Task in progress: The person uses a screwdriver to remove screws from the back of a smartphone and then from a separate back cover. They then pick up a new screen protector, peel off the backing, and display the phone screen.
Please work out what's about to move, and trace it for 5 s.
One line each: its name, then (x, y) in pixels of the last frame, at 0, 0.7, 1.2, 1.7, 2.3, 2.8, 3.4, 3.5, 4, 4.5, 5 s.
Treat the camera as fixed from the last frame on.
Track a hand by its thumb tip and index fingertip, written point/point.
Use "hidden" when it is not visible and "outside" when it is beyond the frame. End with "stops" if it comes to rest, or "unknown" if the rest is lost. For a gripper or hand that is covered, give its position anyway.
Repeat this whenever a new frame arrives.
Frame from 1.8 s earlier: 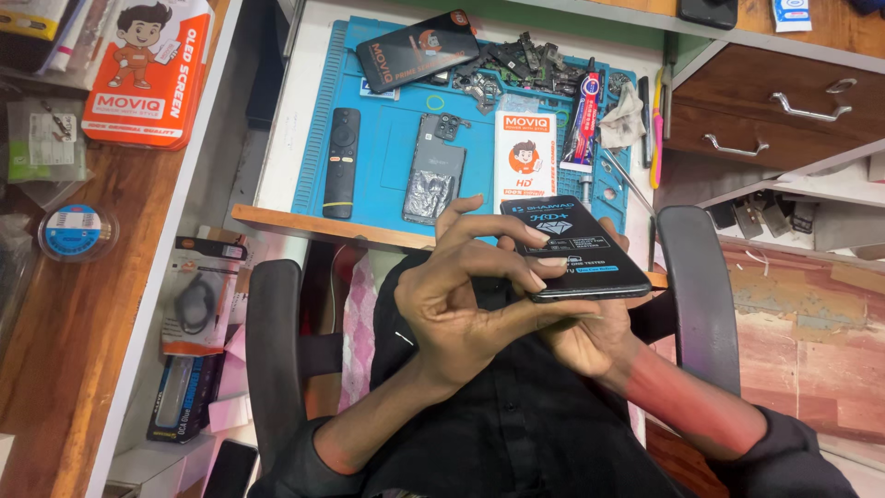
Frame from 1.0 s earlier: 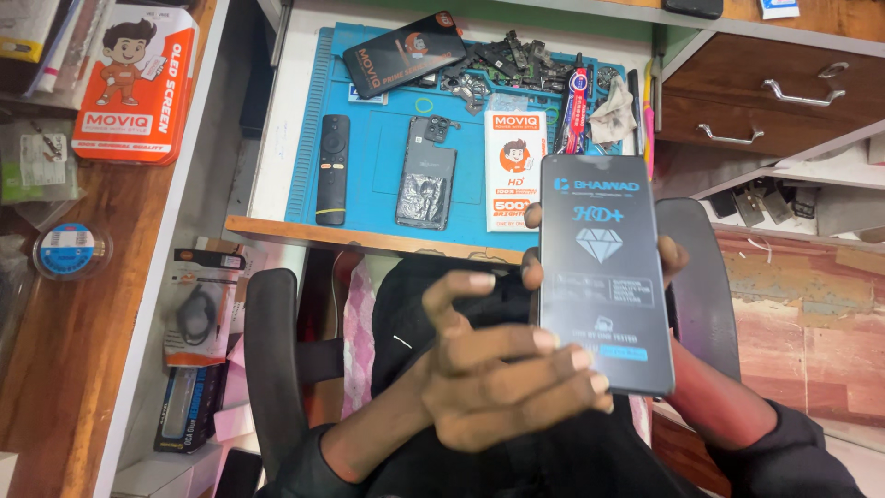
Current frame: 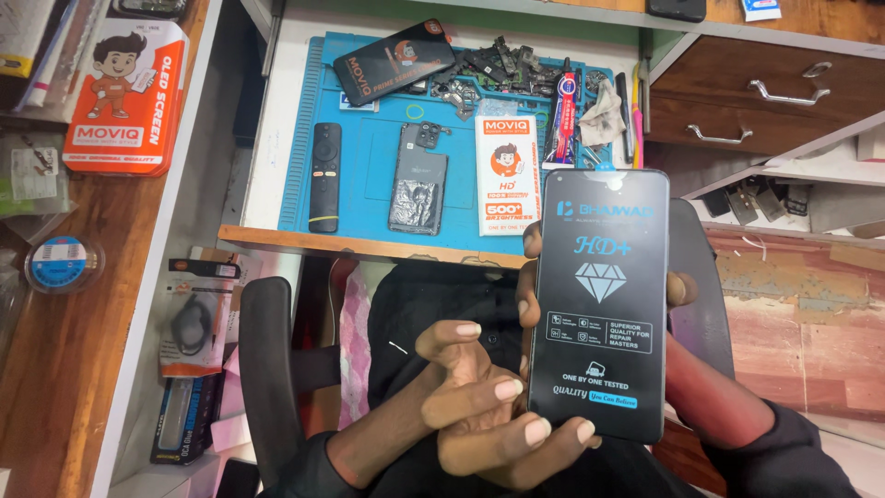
black smartphone with exposed battery: (600, 304) (606, 260) (612, 260) (612, 281) (611, 287) (574, 241) (594, 249) (592, 253) (599, 263) stops
left hand: (608, 425)/(592, 432) (571, 364)/(593, 386) (612, 449)/(621, 430) outside outside outside/(514, 485) (549, 394)/(531, 377) (543, 385)/(529, 383) (545, 398)/(543, 398) stops
right hand: (689, 291)/(529, 248) (689, 252)/(541, 201) (697, 254)/(543, 221) (698, 283)/(535, 250) (699, 292)/(534, 258) (649, 211)/(513, 192) (622, 280)/(546, 198) (616, 287)/(533, 222) (613, 299)/(521, 248) (620, 299)/(541, 244) (626, 299)/(547, 231)

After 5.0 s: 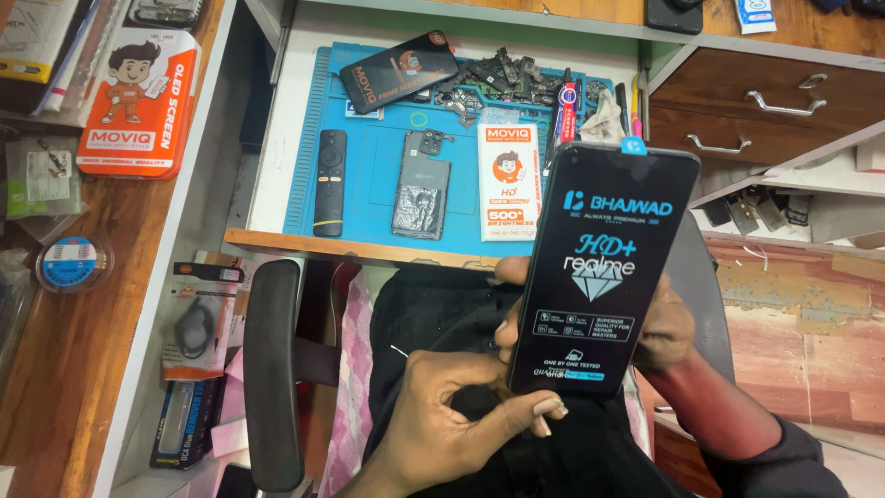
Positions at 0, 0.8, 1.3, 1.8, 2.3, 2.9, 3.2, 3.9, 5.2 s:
black smartphone with exposed battery: (602, 270) (589, 245) (590, 246) (597, 253) (599, 256) (604, 206) (581, 199) (537, 188) (488, 198)
blue electric screwdriver: outside outside outside outside outside outside outside outside (807, 54)
left hand: (551, 402)/(545, 408) (535, 368)/(558, 382) (528, 361)/(551, 377) (532, 371)/(546, 384) (533, 373)/(546, 388) (553, 298)/(580, 308) (547, 272)/(562, 276) (481, 203)/(509, 208) (483, 160)/(507, 103)
right hand: (625, 302)/(548, 236) (618, 265)/(548, 204) (659, 247)/(526, 229) (696, 277)/(506, 250) (700, 286)/(507, 255) (698, 211)/(566, 169) (643, 209)/(547, 175) (543, 198)/(562, 140) (711, 59)/(710, 20)

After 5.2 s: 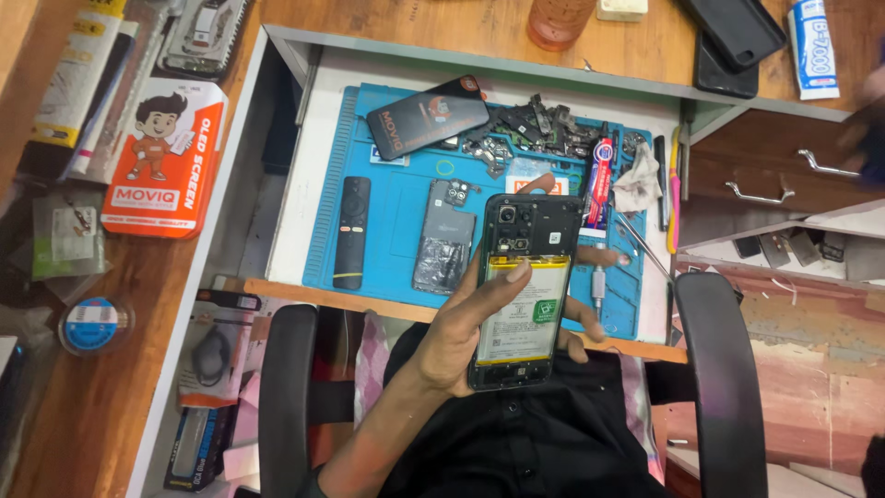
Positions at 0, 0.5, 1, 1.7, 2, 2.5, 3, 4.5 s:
black smartphone with exposed battery: (524, 292) (523, 381) (524, 415) (527, 419) (524, 409) (521, 413) (525, 429) (532, 449)
blue electric screwdriver: (873, 138) (686, 368) (666, 386) (659, 387) (657, 388) (661, 393) (693, 400) (682, 393)
left hand: (523, 260)/(547, 185) (529, 360)/(577, 286) (536, 408)/(567, 315) (536, 407)/(569, 318) (535, 396)/(566, 329) (530, 400)/(546, 289) (541, 411)/(544, 284) (552, 419)/(586, 333)
right hand: (766, 137)/(767, 94) (657, 403)/(639, 311) (640, 421)/(621, 340) (633, 422)/(612, 336) (634, 424)/(607, 334) (640, 428)/(625, 347) (660, 432)/(647, 323) (661, 434)/(640, 325)

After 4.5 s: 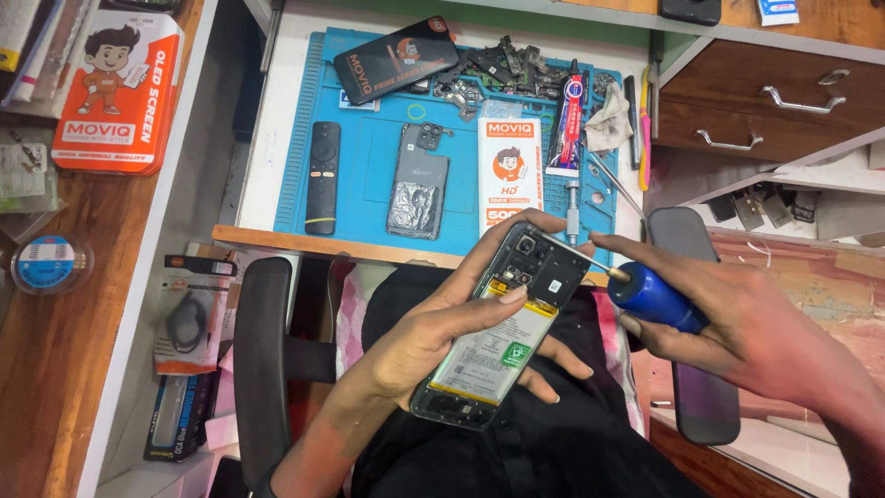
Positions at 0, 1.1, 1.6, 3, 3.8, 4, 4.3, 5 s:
black smartphone with exposed battery: (501, 326) (494, 324) (476, 256) (480, 262) (477, 256) (481, 259) (481, 261) (454, 225)
blue electric screwdriver: (655, 299) (652, 302) (582, 365) (578, 351) (576, 365) (578, 357) (578, 344) (569, 383)
left hand: (518, 287)/(554, 218) (526, 290)/(550, 225) (435, 185)/(488, 145) (445, 179)/(504, 142) (442, 178)/(494, 139) (449, 176)/(502, 137) (448, 179)/(503, 141) (409, 155)/(432, 92)
right hand: (635, 336)/(613, 234) (632, 338)/(614, 237) (565, 399)/(533, 336) (565, 389)/(535, 323) (575, 399)/(534, 335) (569, 393)/(538, 328) (563, 381)/(531, 306) (547, 422)/(521, 361)

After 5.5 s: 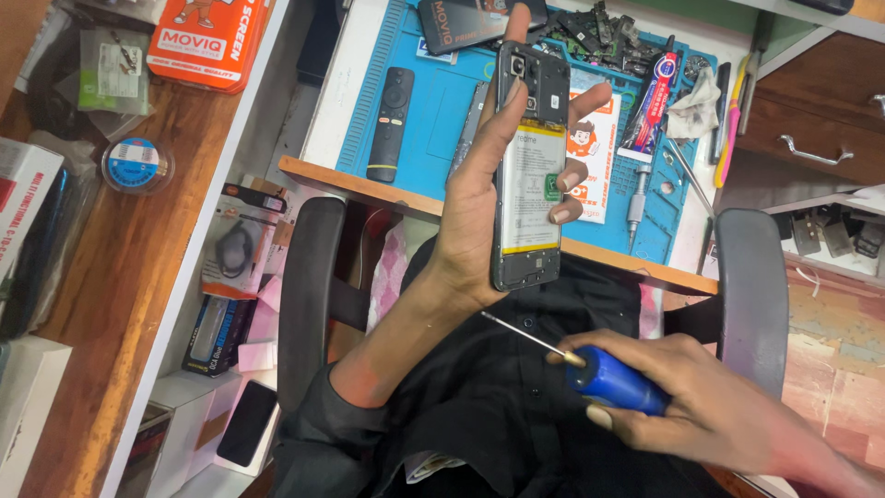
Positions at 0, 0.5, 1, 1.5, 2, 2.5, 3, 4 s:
black smartphone with exposed battery: (531, 169) (508, 162) (494, 157) (481, 159) (477, 157) (442, 155) (436, 157) (425, 175)
blue electric screwdriver: (618, 383) (621, 375) (615, 376) (598, 372) (640, 348) (619, 358) stops
left hand: (505, 95)/(517, 32) (493, 99)/(484, 17) (466, 109)/(455, 40) (438, 120)/(407, 43) (410, 100)/(469, 38) (423, 140)/(399, 37) (424, 153)/(390, 55) (440, 204)/(438, 55)
right hand: (591, 414)/(553, 348) (598, 401)/(560, 342) (590, 395)/(559, 354) (567, 388)/(541, 351) (610, 372)/(580, 312) (591, 367)/(563, 315) (592, 367)/(568, 321) (597, 370)/(571, 325)

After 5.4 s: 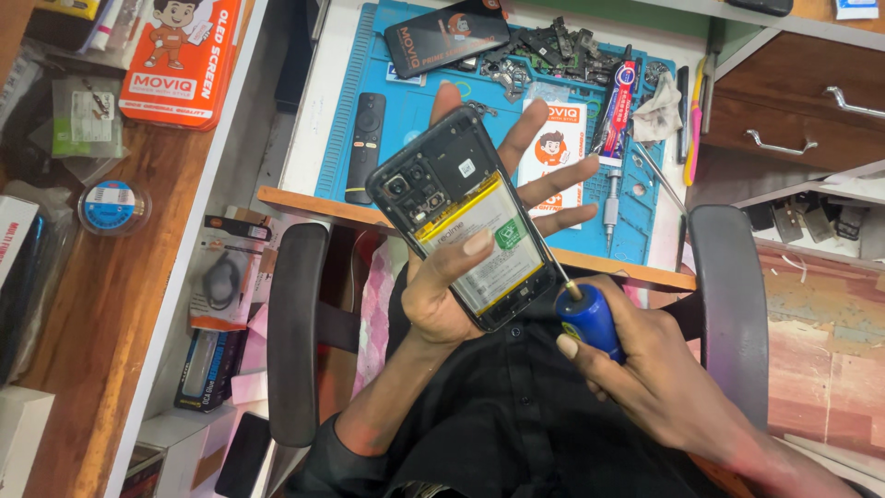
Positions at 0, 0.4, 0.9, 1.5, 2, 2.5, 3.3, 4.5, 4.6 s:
black smartphone with exposed battery: (467, 220) (475, 227) (445, 217) (476, 242) (448, 243) (488, 272) (451, 232) (490, 250) (493, 250)
blue electric screwdriver: (590, 322) (591, 314) (590, 338) (585, 323) (584, 336) (595, 313) (616, 350) (608, 320) (608, 318)
left hand: (489, 240)/(445, 98) (499, 248)/(459, 109) (467, 234)/(413, 93) (508, 268)/(455, 127) (469, 272)/(384, 138) (533, 306)/(469, 187) (523, 249)/(356, 148) (550, 264)/(497, 179) (553, 264)/(507, 183)
right hand: (559, 341)/(560, 303) (563, 335)/(570, 282) (560, 359)/(571, 313) (557, 344)/(574, 289) (559, 357)/(575, 298) (573, 339)/(589, 281) (583, 374)/(582, 321) (574, 347)/(584, 289) (575, 346)/(586, 288)

